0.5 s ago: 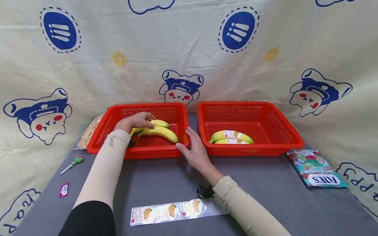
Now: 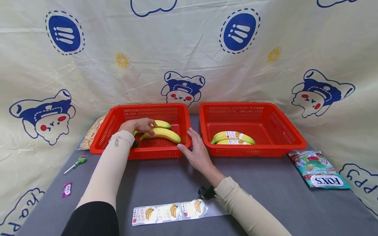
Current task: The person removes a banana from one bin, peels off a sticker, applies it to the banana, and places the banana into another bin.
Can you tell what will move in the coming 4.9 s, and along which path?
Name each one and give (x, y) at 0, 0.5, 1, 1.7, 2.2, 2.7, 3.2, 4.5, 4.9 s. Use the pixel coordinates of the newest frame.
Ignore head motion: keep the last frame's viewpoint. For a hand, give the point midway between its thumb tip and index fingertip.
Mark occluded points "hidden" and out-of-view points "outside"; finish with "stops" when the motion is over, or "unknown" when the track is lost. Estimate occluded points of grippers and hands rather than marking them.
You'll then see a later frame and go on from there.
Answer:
yellow banana: (162, 133) (162, 135) (162, 126) (161, 105) (153, 132) (152, 172) (176, 175) (190, 172) (195, 172)
left hand: (164, 131) (162, 135) (163, 124) (157, 107) (147, 135) (148, 172) (172, 176) (191, 170) (186, 178)

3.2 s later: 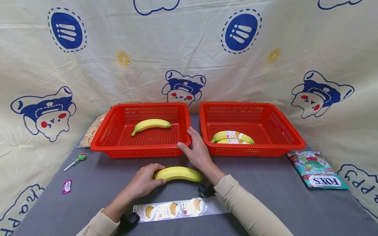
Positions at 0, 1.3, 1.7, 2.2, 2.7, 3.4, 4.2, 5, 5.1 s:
yellow banana: (177, 173) (191, 170) (195, 170) stops
white sticker with banana picture: (193, 206) (193, 206) (193, 206) (193, 206) (193, 206) (193, 205) (192, 204) (197, 212) (202, 207)
left hand: (172, 174) (191, 169) (186, 177) (185, 199) (185, 205) (185, 205) (185, 204) (185, 203) (188, 200)
right hand: (189, 137) (190, 137) (190, 140) (198, 181) (202, 200) (203, 201) (204, 201) (209, 206) (209, 202)

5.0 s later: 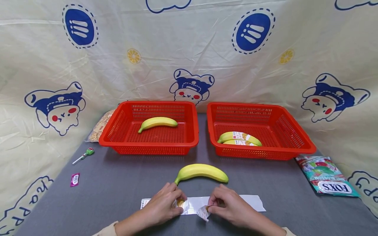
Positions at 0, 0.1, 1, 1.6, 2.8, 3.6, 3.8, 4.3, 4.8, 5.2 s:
white sticker with banana picture: (204, 212) (209, 208) (203, 186) (203, 173) (204, 169) stops
left hand: (191, 202) (193, 200) (201, 184) (201, 172) (204, 166) stops
right hand: (215, 207) (216, 203) (215, 186) (215, 172) (215, 169) (215, 169) (215, 168) (216, 168) (208, 170) (213, 170)

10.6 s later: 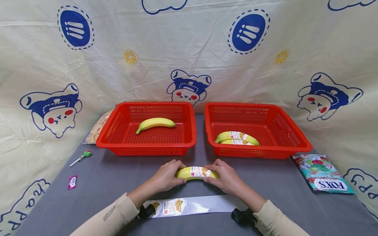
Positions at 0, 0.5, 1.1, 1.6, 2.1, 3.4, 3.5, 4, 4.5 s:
right hand: (211, 173) (205, 171) (210, 172) (209, 171) (212, 174) (265, 149) stops

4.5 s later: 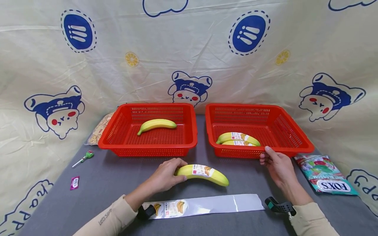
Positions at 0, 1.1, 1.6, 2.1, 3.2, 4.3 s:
yellow banana: (201, 171) (246, 124) (244, 134) (241, 136) stops
white sticker with banana picture: (203, 170) (246, 122) (245, 132) (243, 135) stops
left hand: (194, 170) (236, 125) (238, 135) (236, 136) (225, 131) (161, 91)
right hand: (268, 148) (267, 149) (268, 149) (268, 149) (261, 151) (200, 141)

